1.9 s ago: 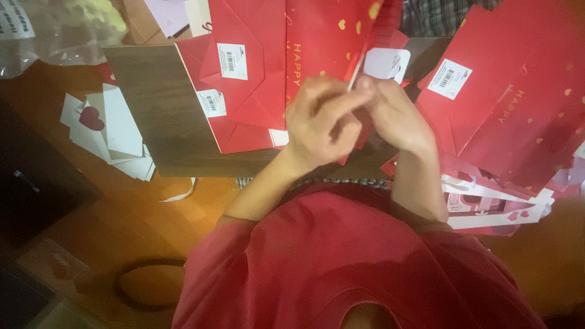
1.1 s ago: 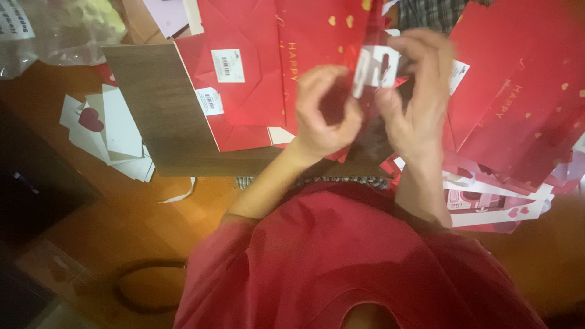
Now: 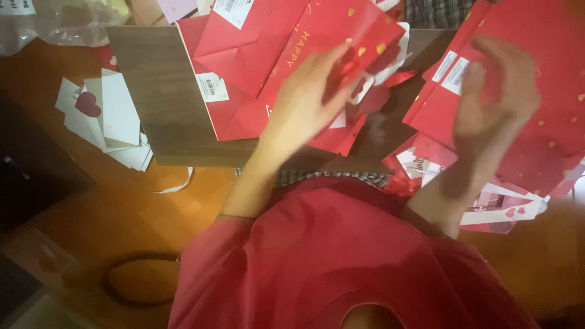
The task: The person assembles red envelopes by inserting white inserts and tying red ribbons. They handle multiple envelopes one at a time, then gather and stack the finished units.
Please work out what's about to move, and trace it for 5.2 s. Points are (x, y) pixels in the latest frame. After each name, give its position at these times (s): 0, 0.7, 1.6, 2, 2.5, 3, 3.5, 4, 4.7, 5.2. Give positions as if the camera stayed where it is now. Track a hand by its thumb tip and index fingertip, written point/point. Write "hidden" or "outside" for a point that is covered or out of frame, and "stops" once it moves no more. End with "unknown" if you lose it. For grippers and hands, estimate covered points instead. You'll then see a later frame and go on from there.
red gift bag with gold hearts: (297, 46) (303, 46) (312, 43) (306, 44) (305, 47) (307, 46) (477, 71) (478, 76) (481, 88) (481, 88)
cream gift bag with sardine print and red base: (247, 117) (247, 117) (247, 117) (247, 117) (247, 117) (247, 117) (247, 117) (262, 71) (291, 49) (296, 43)
left hand: (348, 91)/(345, 39) (362, 58)/(353, 57) (381, 76)/(364, 46) (369, 84)/(363, 25) (350, 90)/(356, 35) (350, 86)/(350, 23) (344, 66)/(352, 40) (342, 96)/(325, 34) (344, 66)/(347, 22) (341, 85)/(350, 48)
right hand: (483, 76)/(485, 56) (387, 34)/(391, 27) (399, 66)/(415, 14) (384, 70)/(392, 28) (382, 80)/(362, 85) (409, 88)/(418, 31) (516, 92)/(549, 68) unknown

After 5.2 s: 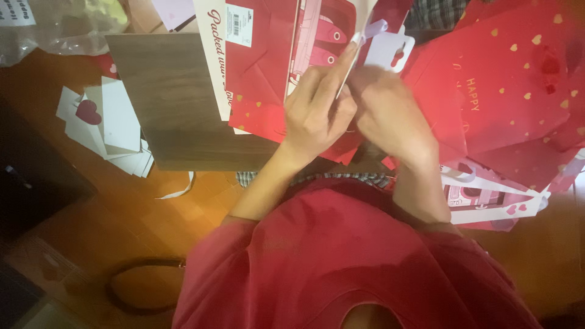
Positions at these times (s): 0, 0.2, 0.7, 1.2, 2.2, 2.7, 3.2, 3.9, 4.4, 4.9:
cream gift bag with sardine print and red base: (294, 48) (293, 46) (294, 46) (297, 52) (320, 57) (494, 107) (504, 112) stops
red Valentine's Day gift bag: (274, 119) (274, 119) (274, 119) (274, 119) (274, 119) (306, 83) (293, 62) (292, 49) (298, 48) (305, 41)
left hand: (340, 88)/(348, 51) (342, 91)/(352, 51) (341, 84)/(348, 44) (350, 96)/(359, 60) (354, 103)/(342, 66) (363, 98)/(357, 52) (360, 101)/(349, 38) (354, 82)/(343, 29) (364, 59)/(352, 35) (361, 83)/(348, 82)
right hand: (356, 95)/(350, 78) (362, 104)/(360, 90) (382, 116)/(396, 66) (367, 84)/(368, 48) (423, 78)/(470, 30) (522, 97)/(561, 67) (410, 56)/(409, 30) (411, 66)/(409, 42) (387, 64)/(390, 20) (367, 92)/(355, 59)

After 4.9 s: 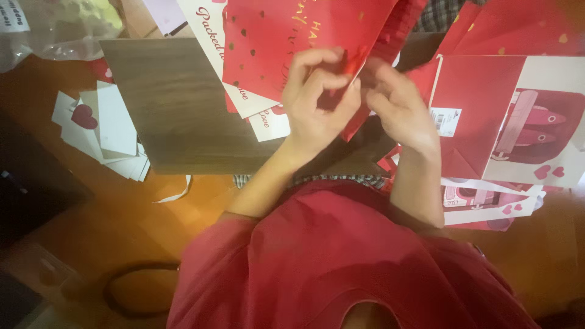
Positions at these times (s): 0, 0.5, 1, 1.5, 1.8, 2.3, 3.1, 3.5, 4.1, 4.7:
red Valentine's Day gift bag: (300, 41) (291, 41) (386, 56) (461, 111) (425, 147) (367, 127) (367, 136) (360, 151) (357, 152) (442, 126)
cream Packed with Love gift bag: (215, 46) (215, 46) (215, 46) (215, 46) (215, 46) (215, 46) (215, 46) (215, 46) (215, 46) (276, 39)
left hand: (355, 82)/(342, 82) (344, 76)/(330, 75) (346, 84)/(351, 74) (375, 79)/(380, 50) (368, 93)/(370, 36) (367, 93)/(362, 34) (352, 104)/(361, 101) (354, 134)/(350, 138) (344, 137)/(346, 138) (356, 37)/(340, 7)
right hand: (361, 92)/(349, 59) (409, 64)/(419, 32) (468, 76)/(484, 48) (526, 112)/(529, 88) (487, 100)/(489, 91) (416, 51)/(404, 58) (401, 83)/(391, 73) (391, 133)/(382, 122) (382, 140)/(387, 75) (515, 117)/(522, 85)

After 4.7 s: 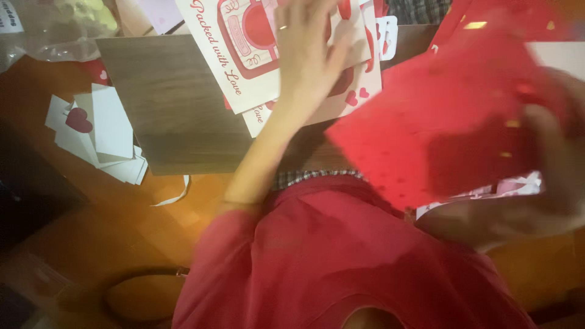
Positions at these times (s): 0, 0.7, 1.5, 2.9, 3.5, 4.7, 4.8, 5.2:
red Valentine's Day gift bag: (443, 119) (496, 88) stops
cream Packed with Love gift bag: (270, 32) (282, 37) (293, 40) (299, 41) (295, 41) (291, 45) stops
left hand: (353, 29)/outside (337, 56)/outside (343, 67)/(350, 16) (352, 80)/(359, 38) (345, 78)/(349, 33) (348, 63)/(345, 17) (345, 62)/(343, 15) (341, 57)/(337, 15)
right hand: (519, 108)/(526, 75) (378, 58)/(373, 18) (362, 32)/(373, 3) (365, 67)/(358, 56) (383, 69)/(373, 57) (369, 82)/(358, 39) (367, 83)/(360, 36) (361, 83)/(378, 30)

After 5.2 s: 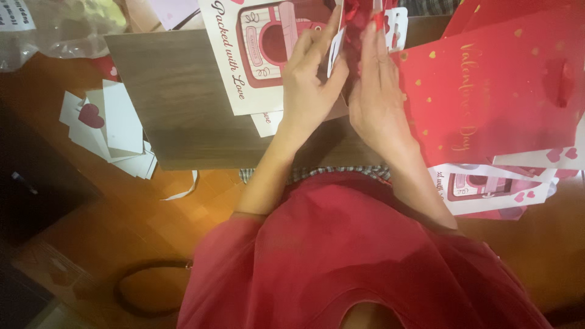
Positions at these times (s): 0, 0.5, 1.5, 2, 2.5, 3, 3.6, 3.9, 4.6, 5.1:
cream Packed with Love gift bag: (286, 44) (289, 45) (291, 48) (477, 38) (499, 74) (488, 11) stops
cream Packed with Love gift bag: (268, 123) (268, 123) (268, 123) (268, 123) (306, 68) (304, 63) (301, 48) (305, 48) (494, 90) (501, 94)
red gift bag with gold hearts: hidden hidden hidden (235, 81) (235, 81) (235, 81) (235, 81) (235, 81) (286, 51) (282, 47)
left hand: (341, 58)/(335, 17) (339, 54)/(335, 11) (343, 58)/(322, 17) (326, 70)/(330, 50) (383, 67)/(372, 20) (358, 69)/(351, 21) (350, 53)/(340, 14) (345, 51)/(311, 3) (373, 62)/(338, 9) (335, 46)/(321, 10)
right hand: (362, 84)/(378, 30) (371, 80)/(383, 30) (361, 71)/(389, 27) (528, 97)/(563, 82) (492, 92)/(509, 68) (403, 56)/(403, 30) (365, 69)/(372, 34) (378, 71)/(413, 9) (467, 81)/(479, 59) (387, 52)/(382, 32)

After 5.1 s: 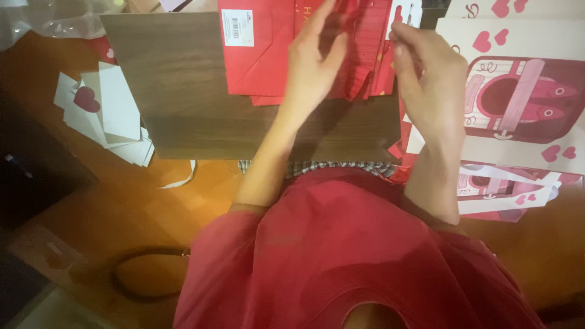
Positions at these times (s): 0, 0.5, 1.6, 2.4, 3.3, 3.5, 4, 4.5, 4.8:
red gift bag with gold hearts: (288, 37) (290, 39) (246, 123) stops
red gift bag with gold hearts: hidden hidden (307, 34) (303, 33) (216, 52) stops
stack of red gift bags: (268, 101) (268, 101) (268, 101) (268, 101) (268, 101) (268, 101) (350, 29) (359, 29) (359, 28)
left hand: (344, 39)/outside (333, 38)/(329, 3) (375, 68)/(363, 2) (347, 52)/outside (316, 92)/(319, 60) (356, 94)/(379, 38) (323, 46)/(325, 39) (334, 54)/(328, 41) (327, 47)/(302, 11)
right hand: (401, 48)/(397, 26) (387, 54)/(386, 13) (394, 59)/(402, 19) (378, 72)/(379, 25) (398, 63)/(417, 17) (399, 68)/(423, 14) (425, 51)/(445, 12) (390, 59)/(413, 20) (396, 59)/(409, 21)

